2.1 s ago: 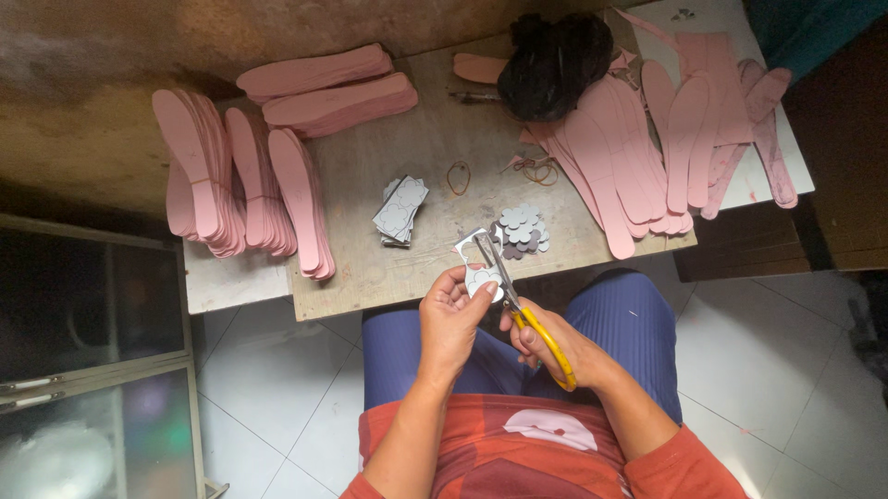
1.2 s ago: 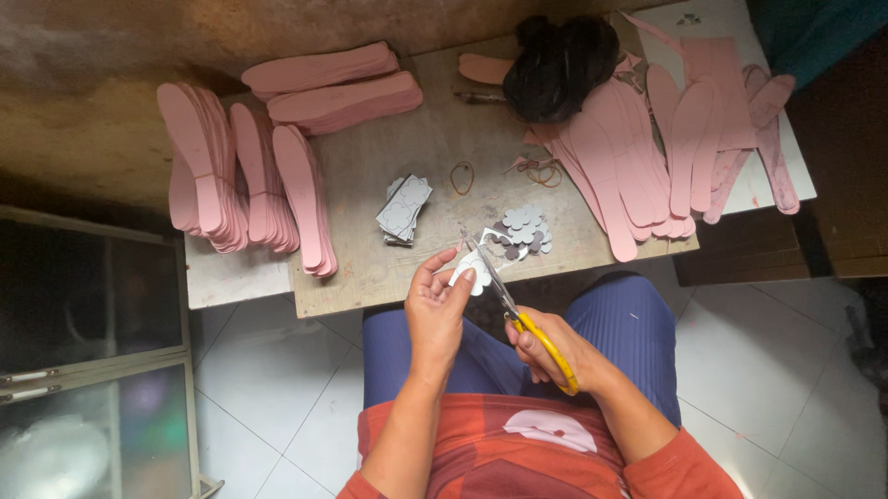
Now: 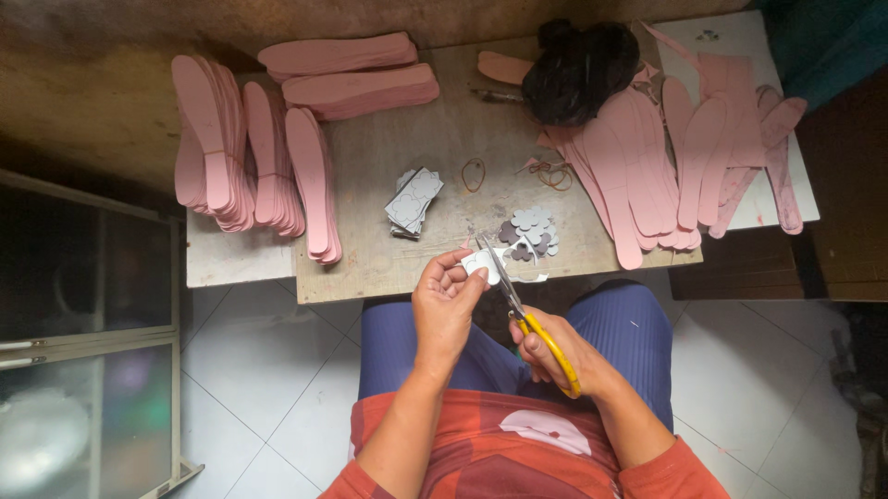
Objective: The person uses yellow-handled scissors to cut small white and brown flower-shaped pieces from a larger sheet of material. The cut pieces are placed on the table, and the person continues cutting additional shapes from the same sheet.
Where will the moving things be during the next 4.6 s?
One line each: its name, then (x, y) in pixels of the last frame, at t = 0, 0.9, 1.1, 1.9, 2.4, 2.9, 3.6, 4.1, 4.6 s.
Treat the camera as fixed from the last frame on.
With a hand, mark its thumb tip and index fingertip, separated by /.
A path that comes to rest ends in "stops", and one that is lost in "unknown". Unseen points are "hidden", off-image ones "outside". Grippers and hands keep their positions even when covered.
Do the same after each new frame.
white sheet piece with flower shape: (481, 266) (490, 270) (491, 271) (513, 274) (514, 275) (516, 276) (511, 281) (503, 283) (489, 280)
left hand: (483, 273)/(470, 253) (486, 275)/(474, 253) (483, 273)/(469, 252) (516, 283)/(508, 276) (516, 287)/(511, 296) (518, 288)/(511, 298) (509, 282)/(501, 270) (503, 283)/(491, 257) (488, 276)/(474, 248)
right hand: (526, 337)/(520, 341) (530, 341)/(523, 343) (527, 342)/(530, 349) (553, 336)/(506, 322) (547, 339)/(502, 306) (540, 333)/(510, 319) (537, 337)/(502, 303) (539, 338)/(511, 328) (531, 339)/(516, 338)

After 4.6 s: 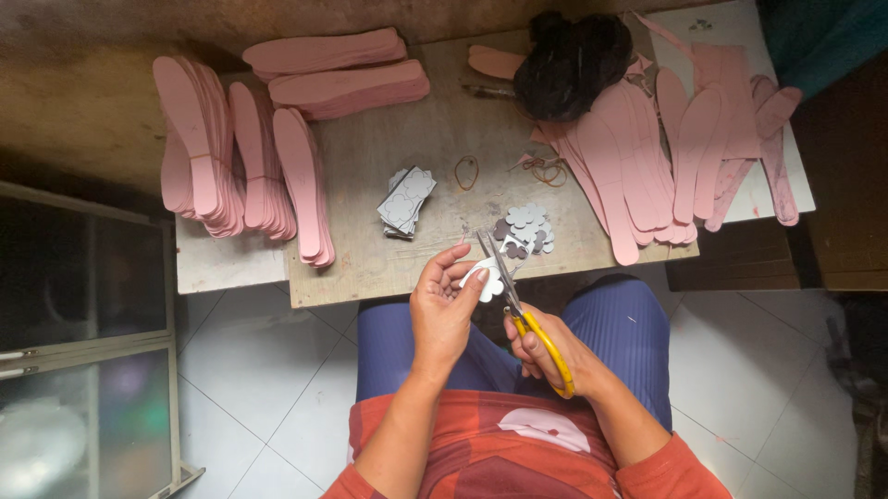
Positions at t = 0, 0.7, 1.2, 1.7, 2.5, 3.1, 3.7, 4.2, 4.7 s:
left hand: (483, 274)/(468, 247) (490, 277)/(467, 249) (501, 280)/(482, 253) (490, 276)/(469, 247) (499, 280)/(479, 253) (484, 276)/(462, 246) (490, 278)/(471, 251) (485, 277)/(460, 247) (496, 281)/(487, 256)
right hand: (527, 337)/(512, 336) (526, 337)/(514, 337) (532, 336)/(507, 324) (534, 335)/(517, 333) (528, 333)/(507, 321) (525, 338)/(518, 338) (529, 338)/(505, 330) (527, 342)/(521, 342) (547, 336)/(504, 331)

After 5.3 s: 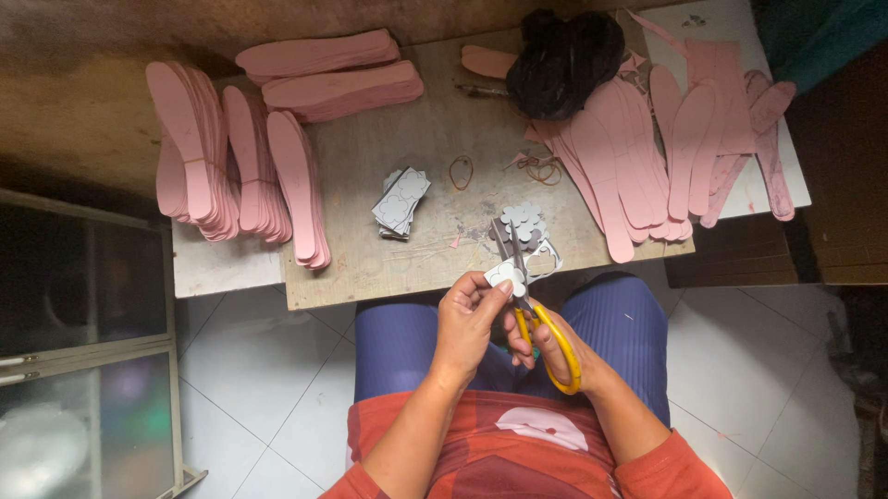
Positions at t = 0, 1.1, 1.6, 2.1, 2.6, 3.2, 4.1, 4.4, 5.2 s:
white sheet piece with flower shape: (505, 279) (503, 288) (492, 284) (491, 285) (484, 281) (478, 275) stops
left hand: (505, 284)/(506, 291) (501, 287)/(499, 275) (489, 281)/(485, 267) (488, 280)/(483, 267) (481, 277)/(474, 260) (488, 279)/(472, 254) (487, 280)/(472, 254) (479, 276)/(457, 247) (477, 274)/(454, 244)
right hand: (549, 333)/(507, 327) (537, 342)/(500, 305) (533, 340)/(512, 332) (527, 340)/(502, 326) (525, 338)/(514, 337) (520, 335)/(509, 334) (526, 338)/(515, 337) (520, 338)/(514, 340) (518, 341)/(517, 340)

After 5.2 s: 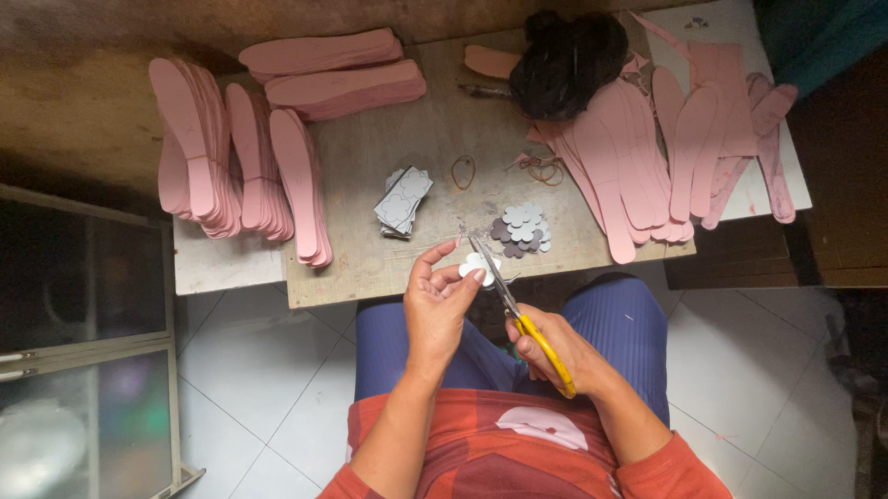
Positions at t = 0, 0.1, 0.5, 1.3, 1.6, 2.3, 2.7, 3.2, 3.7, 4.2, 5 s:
white sheet piece with flower shape: (479, 269) (479, 269) (487, 274) (485, 276) (487, 277) (495, 278) (512, 279) (512, 279) (509, 284) (507, 288) (492, 288)
left hand: (478, 274)/(455, 244) (475, 272)/(450, 243) (487, 279)/(464, 248) (478, 280)/(449, 241) (482, 281)/(454, 240) (497, 284)/(486, 262) (511, 283)/(509, 287) (508, 290)/(508, 299) (507, 283)/(503, 277) (505, 292)/(500, 274) (491, 283)/(482, 265)
right hand: (519, 342)/(517, 340) (517, 342)/(516, 341) (523, 339)/(504, 330) (527, 346)/(511, 342) (525, 344)/(511, 340) (541, 340)/(500, 330) (547, 339)/(502, 323) (537, 337)/(506, 324) (536, 337)/(501, 322) (543, 347)/(503, 322) (532, 342)/(503, 330)

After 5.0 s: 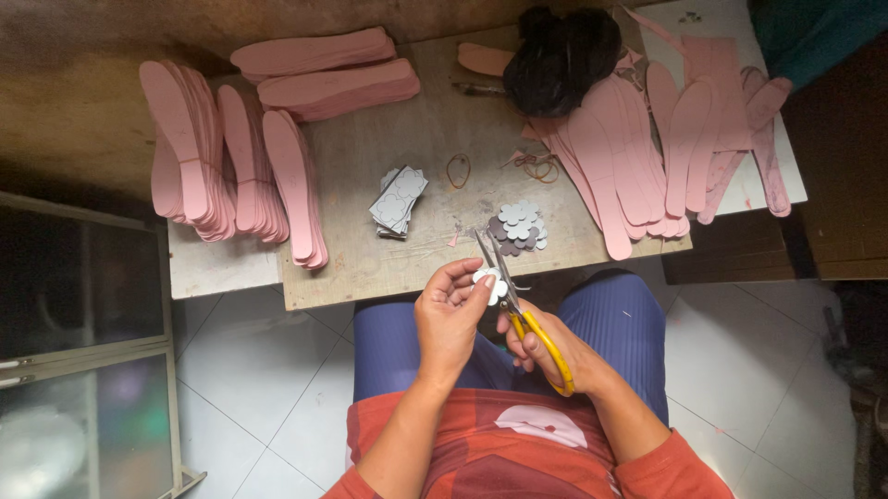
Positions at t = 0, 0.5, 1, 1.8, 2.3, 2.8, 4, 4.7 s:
white sheet piece with flower shape: (490, 286) (490, 286) (483, 284) (481, 275) stops
left hand: (488, 281)/(479, 263) (491, 284)/(480, 261) (482, 279)/(469, 254) (490, 281)/(470, 250) (492, 284)/(474, 255) (481, 280)/(461, 251) (486, 282)/(469, 256) (482, 281)/(463, 252)

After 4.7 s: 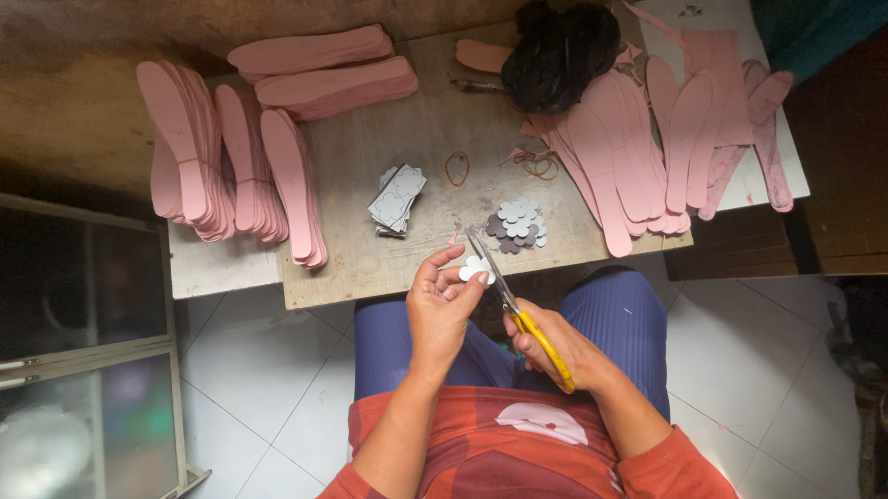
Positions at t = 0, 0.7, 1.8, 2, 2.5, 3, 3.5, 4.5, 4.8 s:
white sheet piece with flower shape: (476, 270) (476, 271) (484, 276) (490, 280) (495, 282) (496, 284) (496, 285) (467, 273) (467, 280)
left hand: (482, 278)/(462, 249) (482, 280)/(459, 246) (484, 280)/(475, 257) (490, 283)/(479, 267) (494, 285)/(480, 266) (498, 283)/(489, 270) (496, 287)/(488, 270) (467, 273)/(454, 254) (469, 278)/(464, 259)

